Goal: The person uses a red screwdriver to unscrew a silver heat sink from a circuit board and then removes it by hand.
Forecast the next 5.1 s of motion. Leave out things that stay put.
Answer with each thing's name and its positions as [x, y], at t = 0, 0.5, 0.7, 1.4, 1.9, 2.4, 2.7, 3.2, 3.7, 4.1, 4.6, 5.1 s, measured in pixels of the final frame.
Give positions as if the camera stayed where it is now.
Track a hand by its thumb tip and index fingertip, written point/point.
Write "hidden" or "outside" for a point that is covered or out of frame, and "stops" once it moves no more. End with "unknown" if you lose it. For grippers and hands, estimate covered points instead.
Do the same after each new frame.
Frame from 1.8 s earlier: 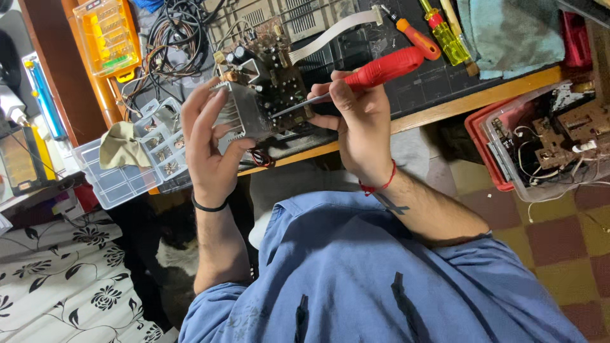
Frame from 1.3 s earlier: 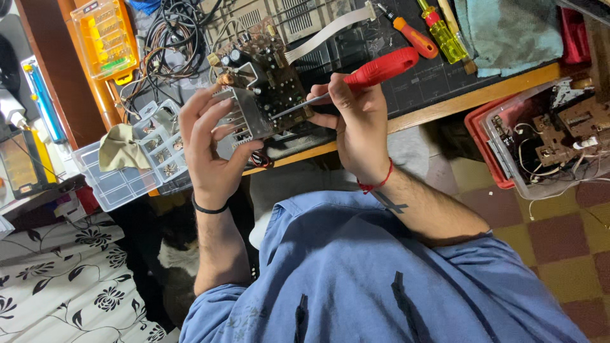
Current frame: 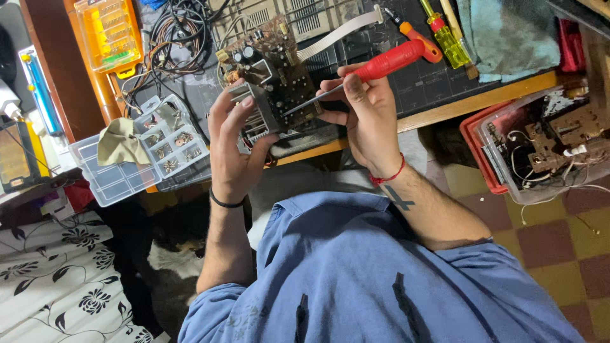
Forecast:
red screwdriver: [366, 73] [367, 75] [367, 75] [367, 73] [369, 77] [367, 71] [368, 72] [368, 74] [368, 78] [371, 87] [369, 92] [368, 93]
silver finned heat sink: [255, 112] [256, 112] [257, 111] [258, 114] [256, 113] [256, 114] [257, 113] [256, 118] [257, 124] [257, 121] [253, 124] [230, 121]
left hand: [273, 135]/[249, 103] [273, 135]/[247, 105] [278, 137]/[248, 100] [285, 132]/[249, 102] [281, 126]/[243, 107] [282, 129]/[245, 108] [281, 131]/[246, 105] [275, 142]/[238, 113] [282, 146]/[246, 118] [286, 140]/[238, 116] [279, 148]/[233, 113] [249, 143]/[203, 107]
right hand: [351, 78]/[343, 73] [351, 82]/[342, 74] [353, 77]/[346, 73] [355, 72]/[345, 72] [349, 82]/[346, 78] [345, 77]/[342, 75] [346, 79]/[343, 75] [350, 79]/[346, 76] [351, 82]/[348, 76] [351, 86]/[352, 81] [349, 88]/[351, 84] [347, 90]/[351, 85]

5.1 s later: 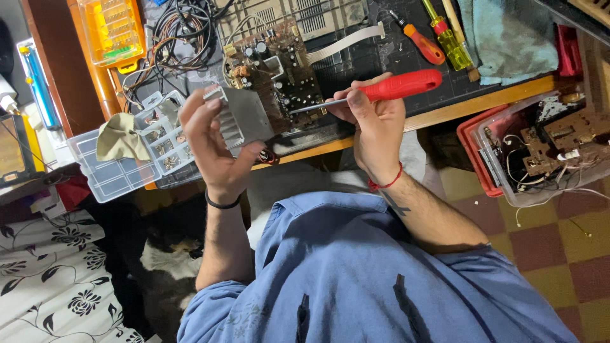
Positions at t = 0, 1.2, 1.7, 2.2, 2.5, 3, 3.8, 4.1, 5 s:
red screwdriver: [375, 92] [369, 84] [368, 83] [375, 84] [373, 84] [359, 71] [364, 76] [363, 77] [367, 71]
silver finned heat sink: [240, 116] [195, 102] [197, 101] [191, 97] stops
brown circuit board with ribbon cable: [280, 76] [270, 78] [272, 78] [266, 78] [267, 78] [264, 79] [256, 80] stops
left hand: [258, 138]/[213, 101] [222, 121]/[173, 87] [216, 115]/[187, 78] [264, 120]/[257, 118] [272, 118]/[266, 115] [264, 119]/[263, 119] [259, 116]/[260, 117] [259, 116]/[262, 118] [273, 115]/[265, 117]
right hand: [354, 89]/[358, 84] [357, 86]/[356, 78] [357, 85]/[356, 77] [363, 86]/[360, 78] [362, 86]/[359, 78] [346, 75]/[344, 65] [364, 76]/[359, 68] [362, 77]/[359, 68] [377, 64]/[367, 56]

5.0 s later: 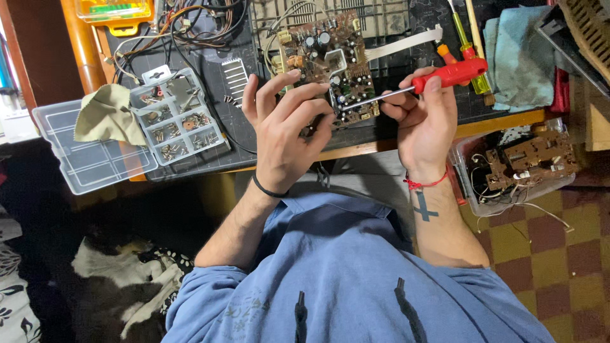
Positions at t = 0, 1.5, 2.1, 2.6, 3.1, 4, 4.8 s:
red screwdriver: [422, 84] [430, 75] [430, 74] [428, 74] [423, 74] [424, 64] [415, 90]
right hand: [440, 79]/[422, 69] [434, 74]/[419, 71] [436, 72]/[419, 69] [432, 73]/[413, 72] [431, 75]/[415, 67] [427, 65]/[410, 57] [418, 90]/[409, 80]

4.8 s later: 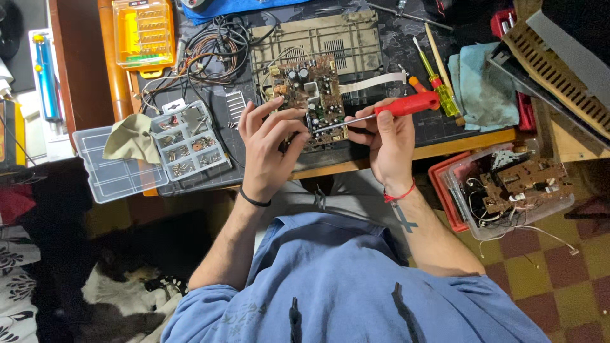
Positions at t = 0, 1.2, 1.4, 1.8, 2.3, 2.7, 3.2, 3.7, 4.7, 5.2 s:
silver finned heat sink: [235, 107] [235, 107] [235, 107] [235, 107] [235, 107] [235, 107] [235, 107] [235, 108] [284, 117] [308, 112]
left hand: [309, 133]/[306, 135] [319, 146]/[305, 130] [321, 146]/[304, 125] [318, 152]/[297, 110] [276, 140]/[263, 113] [312, 132]/[308, 130] [287, 121]/[288, 113] [236, 135]/[237, 83] [293, 141]/[286, 90] [305, 140]/[306, 78]

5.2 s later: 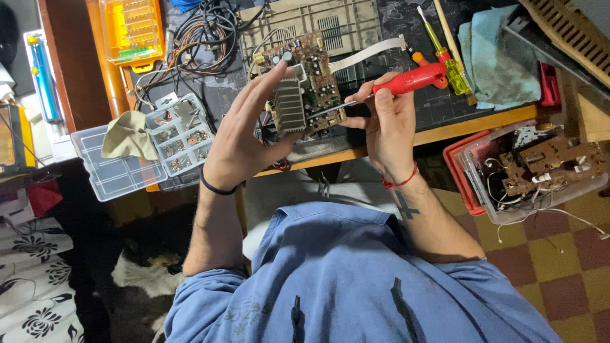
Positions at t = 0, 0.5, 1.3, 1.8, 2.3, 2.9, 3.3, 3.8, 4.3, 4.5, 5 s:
left hand: [291, 133]/[281, 68] [300, 130]/[286, 71] [298, 136]/[274, 84] [307, 133]/[286, 86] [304, 132]/[283, 81] [302, 134]/[284, 80] [299, 135]/[274, 82] [298, 132]/[271, 81] [299, 130]/[275, 83] [300, 131]/[276, 83] [297, 130]/[273, 88]
right hand: [381, 90]/[379, 83] [383, 90]/[379, 85] [383, 91]/[380, 85] [385, 90]/[382, 84] [384, 92]/[381, 85] [383, 87]/[378, 81] [382, 86]/[376, 82] [381, 87]/[373, 83] [379, 90]/[368, 85] [376, 92]/[371, 83] [385, 77]/[431, 40]

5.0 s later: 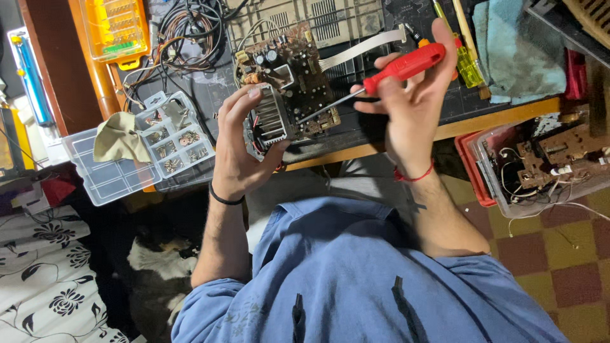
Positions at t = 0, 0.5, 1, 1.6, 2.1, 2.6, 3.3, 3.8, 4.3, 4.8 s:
left hand: [286, 138]/[257, 94] [287, 137]/[259, 95] [293, 142]/[259, 92] [296, 144]/[258, 91] [295, 144]/[258, 93] [295, 147]/[258, 94] [295, 145]/[259, 99] [295, 146]/[259, 99] [295, 142]/[257, 99] [301, 145]/[260, 97]
right hand: [385, 75]/[439, 31] [382, 84]/[375, 68] [385, 86]/[364, 77] [363, 85]/[366, 75] [365, 86]/[365, 81] [359, 85]/[365, 79] [347, 95]/[366, 71] [421, 81]/[392, 62] [402, 75]/[381, 67] [393, 74]/[379, 65]

